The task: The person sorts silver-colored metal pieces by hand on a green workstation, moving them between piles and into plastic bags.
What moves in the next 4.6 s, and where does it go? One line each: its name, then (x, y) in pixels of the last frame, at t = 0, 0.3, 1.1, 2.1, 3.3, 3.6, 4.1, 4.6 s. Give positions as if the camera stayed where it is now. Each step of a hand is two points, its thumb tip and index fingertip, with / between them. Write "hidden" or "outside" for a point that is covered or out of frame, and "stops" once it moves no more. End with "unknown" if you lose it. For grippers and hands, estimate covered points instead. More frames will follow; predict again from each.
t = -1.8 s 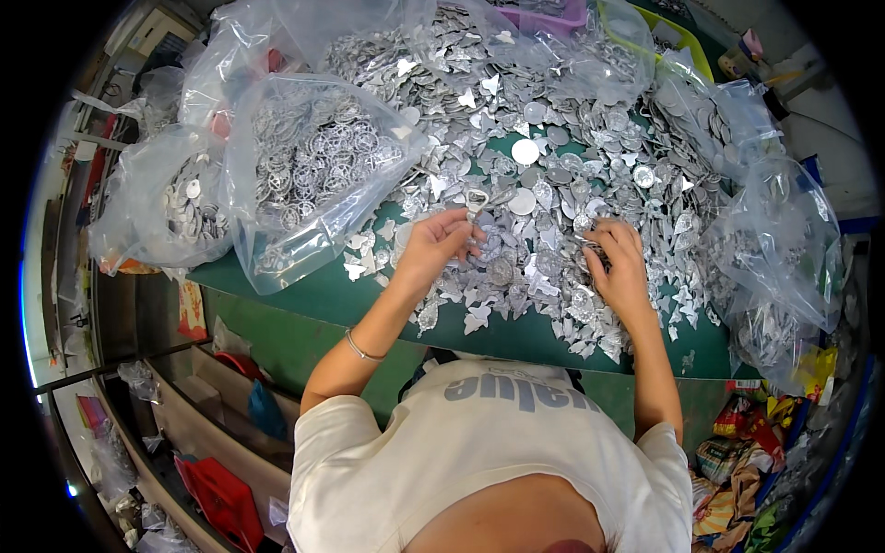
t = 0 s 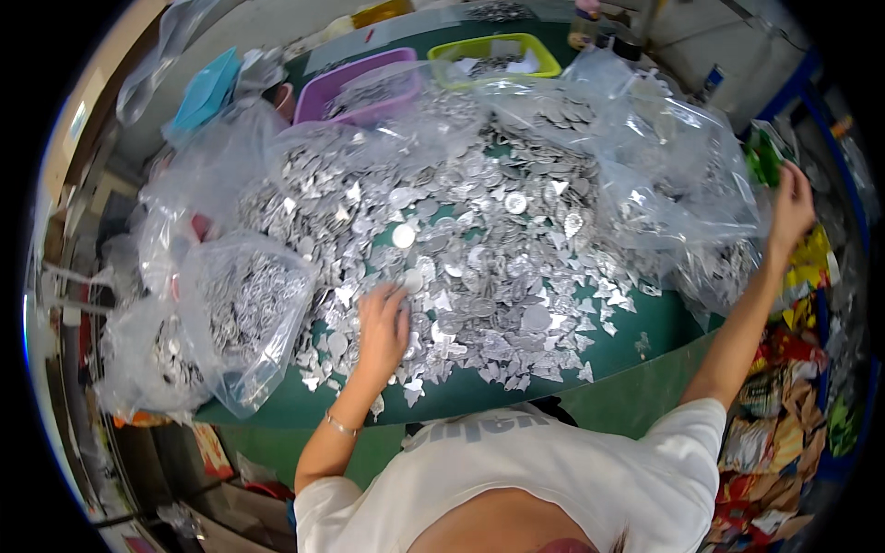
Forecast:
stack of round silver discs: hidden hidden hidden (434, 259) (394, 243) (419, 270) (420, 261) (401, 302)
small bunch of silver discs: hidden hidden hidden hidden (523, 227) (573, 293) (565, 280) (556, 266)
left hand: (406, 311)/(407, 291) (459, 198)/(454, 172) (471, 175)/(444, 154) (433, 264)/(430, 239) (394, 247)/(398, 230) (425, 269)/(413, 253) (425, 264)/(414, 248) (391, 277)/(410, 273)
right hand: (783, 171)/(783, 163) (542, 223)/(540, 197) (475, 162)/(488, 163) (439, 286)/(441, 243) (526, 226)/(532, 222) (566, 281)/(564, 263) (492, 305)/(496, 297) (555, 240)/(543, 239)

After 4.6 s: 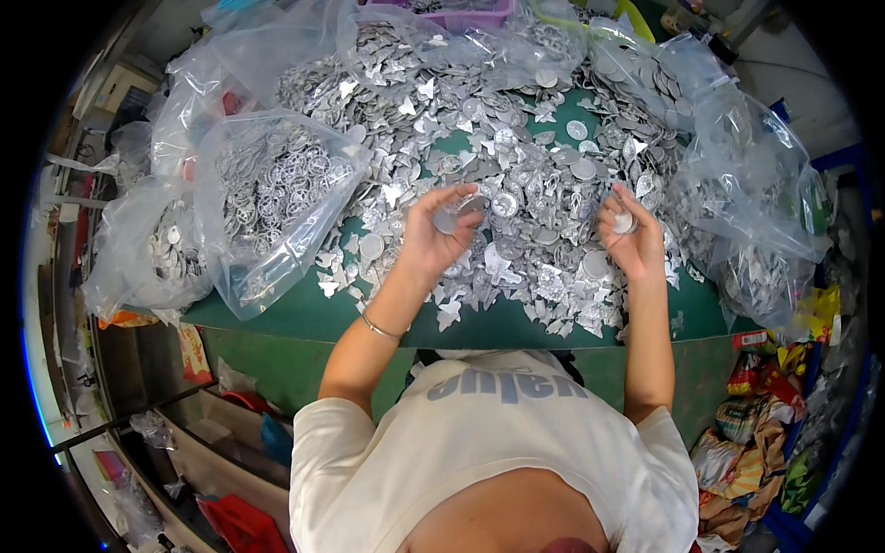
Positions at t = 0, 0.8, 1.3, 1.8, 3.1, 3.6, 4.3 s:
stack of round silver discs: (454, 216) (468, 227) (477, 234) hidden (468, 198) (518, 250) (493, 287)
small bunch of silver discs: (622, 221) (644, 179) (641, 171) (638, 164) (576, 138) (554, 214) (588, 203)
left hand: (449, 186)/(471, 187) (515, 256)/(512, 245) (480, 196)/(491, 210) (520, 143)/(524, 132) (487, 179)/(493, 165) (508, 195)/(546, 210) (483, 254)/(510, 262)
right hand: (627, 195)/(616, 191) (637, 150)/(630, 147) (597, 174)/(600, 167) (633, 135)/(621, 131) (578, 143)/(582, 128) (528, 224)/(531, 193) (576, 207)/(578, 185)

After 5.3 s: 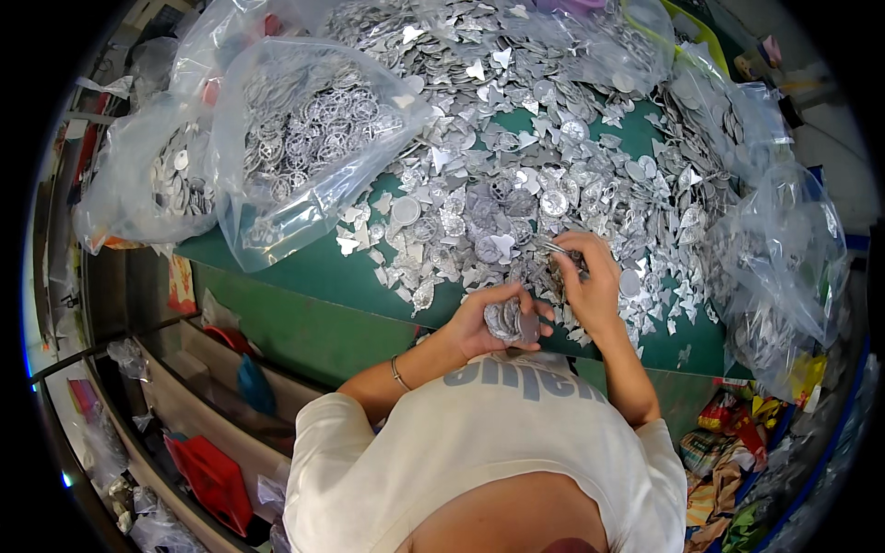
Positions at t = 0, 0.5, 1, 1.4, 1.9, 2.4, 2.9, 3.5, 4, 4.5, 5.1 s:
stack of round silver discs: (509, 321) (509, 295) (506, 295) (514, 282) (206, 282) hidden hidden hidden hidden hidden hidden
small bunch of silver discs: (566, 260) (549, 287) (548, 273) hidden hidden hidden hidden hidden hidden hidden hidden
handful of round silver medallions: hidden hidden hidden hidden hidden hidden hidden hidden (434, 212) (464, 208) hidden
small bunch of silver discs: hidden hidden hidden hidden hidden hidden hidden (518, 205) (579, 224) (595, 206) (553, 240)
left hand: (511, 278)/(530, 305) (495, 263)/(535, 256) (496, 264)/(538, 252) (500, 256)/(528, 246) (176, 288)/(176, 262) (121, 174)/(134, 160) (292, 294)/(297, 291) (434, 234)/(437, 216) (431, 211)/(434, 188) (475, 219)/(472, 191) (478, 218)/(495, 209)
right hand: (556, 260)/(560, 253) (545, 311)/(550, 295) (554, 280)/(551, 267) (553, 287)/(553, 269) (553, 264)/(552, 249) (546, 274)/(546, 257) (506, 223)/(488, 214) (517, 213)/(532, 197) (575, 191)/(563, 180) (569, 194)/(570, 186) (537, 237)/(546, 230)

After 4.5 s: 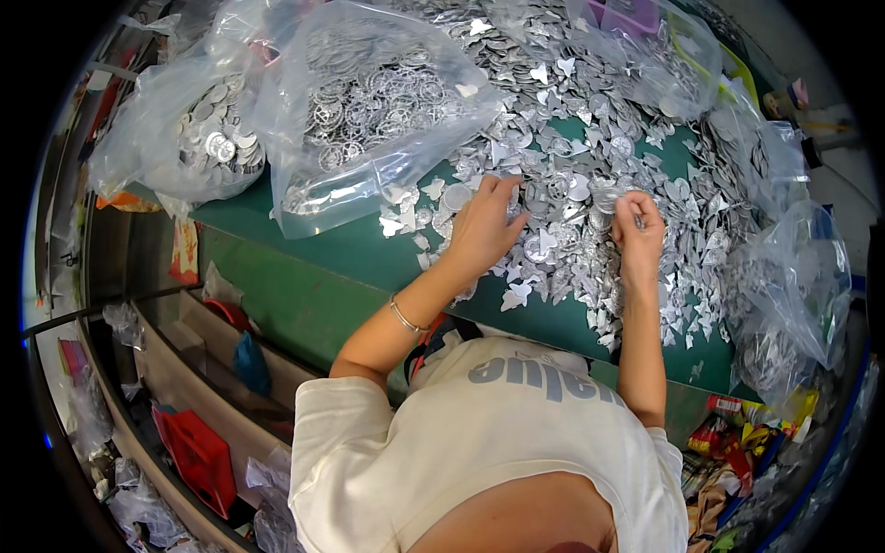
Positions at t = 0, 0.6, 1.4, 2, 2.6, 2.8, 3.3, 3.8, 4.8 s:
handful of round silver medallions: (513, 205) hidden hidden hidden (448, 236) (426, 247) (440, 261) (497, 268) hidden
small bunch of silver discs: (637, 218) (593, 246) (600, 245) (569, 226) (541, 198) (567, 200) (625, 231) (572, 284) hidden
left hand: (522, 217)/(522, 189) (525, 216)/(544, 209) (516, 212)/(512, 191) (525, 264)/(525, 256) (434, 225)/(451, 220) (421, 224)/(437, 218) (443, 226)/(461, 224) (509, 271)/(507, 249) (580, 217)/(582, 194)
right hand: (615, 204)/(616, 197) (578, 242)/(587, 236) (599, 251)/(592, 230) (555, 225)/(559, 213) (533, 209)/(551, 211) (571, 191)/(573, 197) (662, 207)/(623, 192) (565, 289)/(575, 273) (608, 242)/(621, 228)

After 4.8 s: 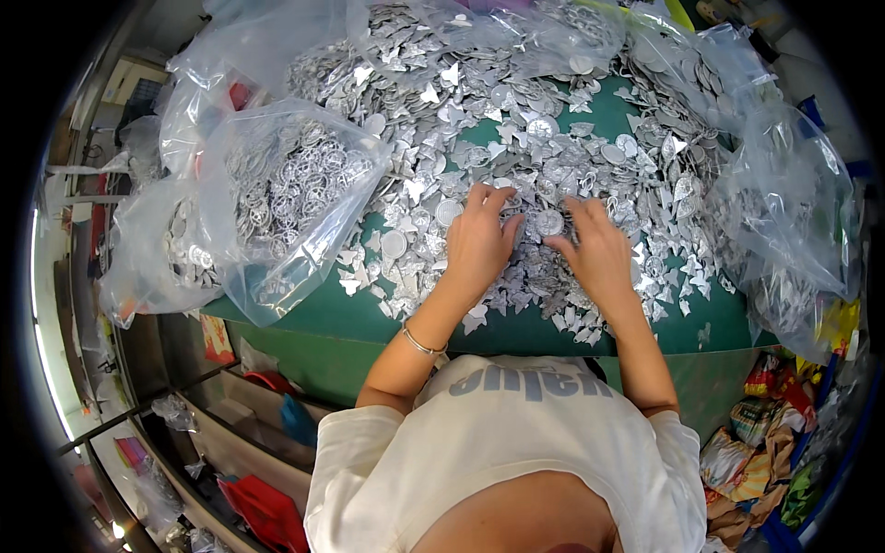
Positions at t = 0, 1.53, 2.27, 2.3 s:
handful of round silver medallions: hidden (535, 215) (519, 249) (518, 251)
left hand: (518, 219)/(512, 197) (539, 190)/(566, 188) (510, 210)/(544, 218) (510, 212)/(545, 217)
right hand: (557, 235)/(566, 215) (588, 165)/(582, 157) (579, 179)/(583, 167) (579, 179)/(581, 167)

